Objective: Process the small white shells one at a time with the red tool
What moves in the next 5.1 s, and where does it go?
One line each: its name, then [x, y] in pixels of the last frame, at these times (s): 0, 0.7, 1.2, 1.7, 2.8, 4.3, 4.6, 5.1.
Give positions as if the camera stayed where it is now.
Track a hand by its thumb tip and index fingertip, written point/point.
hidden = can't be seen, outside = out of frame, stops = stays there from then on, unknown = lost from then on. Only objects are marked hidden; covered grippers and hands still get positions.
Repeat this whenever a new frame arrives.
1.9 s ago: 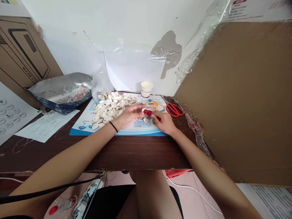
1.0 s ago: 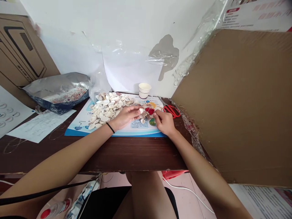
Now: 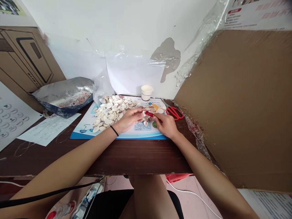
small red brush tool: [150, 114] [151, 118] [149, 117] [149, 113] [159, 107] [148, 114] [150, 113] [151, 111]
left hand: [145, 114]/[146, 111] [147, 118]/[149, 114] [145, 113]/[146, 113] [146, 111]/[145, 115] [147, 113]/[146, 112] [146, 112]/[145, 117] [147, 113]/[147, 115] [146, 112]/[148, 113]
right hand: [153, 118]/[151, 118] [153, 120]/[150, 118] [154, 118]/[150, 117] [154, 116]/[150, 115] [164, 111]/[160, 109] [155, 115]/[150, 113] [160, 114]/[153, 112] [159, 113]/[154, 111]

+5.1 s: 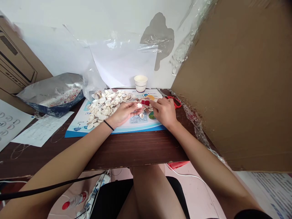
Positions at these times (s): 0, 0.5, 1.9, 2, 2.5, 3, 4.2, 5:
left hand: [140, 104]/[142, 105] [139, 106]/[141, 101] [140, 108]/[141, 103] [140, 108]/[141, 104] [140, 108]/[142, 104] [139, 109]/[141, 103] [139, 109]/[140, 99] [137, 108]/[136, 96]
right hand: [154, 104]/[149, 102] [153, 105]/[148, 104] [153, 104]/[150, 104] [151, 107]/[147, 107] [151, 107]/[149, 109] [149, 107]/[147, 109] [151, 107]/[147, 108] [149, 108]/[146, 108]

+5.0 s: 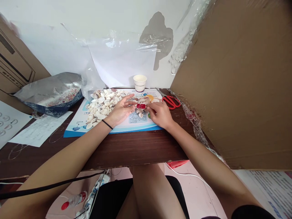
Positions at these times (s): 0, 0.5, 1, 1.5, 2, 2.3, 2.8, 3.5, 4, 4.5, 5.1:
left hand: [137, 107]/[135, 95] [136, 107]/[133, 94] [135, 105]/[133, 94] [136, 104]/[136, 98] [137, 106]/[135, 101] [136, 106]/[136, 100] stops

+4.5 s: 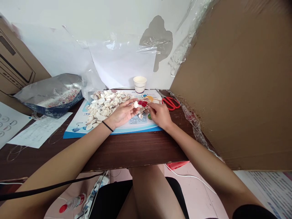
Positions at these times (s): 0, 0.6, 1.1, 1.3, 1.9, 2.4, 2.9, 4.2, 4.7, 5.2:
left hand: [136, 105]/[138, 100] [137, 105]/[137, 100] [137, 105]/[138, 100] [138, 105]/[139, 101] [137, 107]/[139, 101] [138, 106]/[138, 101] [132, 102]/[129, 97] [115, 102]/[118, 103] [123, 108]/[122, 108] [136, 102]/[136, 105]

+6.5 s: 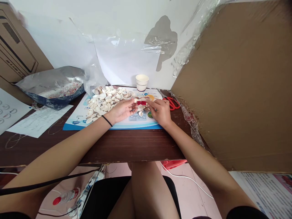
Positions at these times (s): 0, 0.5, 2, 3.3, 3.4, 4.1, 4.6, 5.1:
left hand: [136, 99]/[134, 101] [137, 100]/[135, 103] [138, 101]/[136, 102] [139, 103]/[137, 106] stops

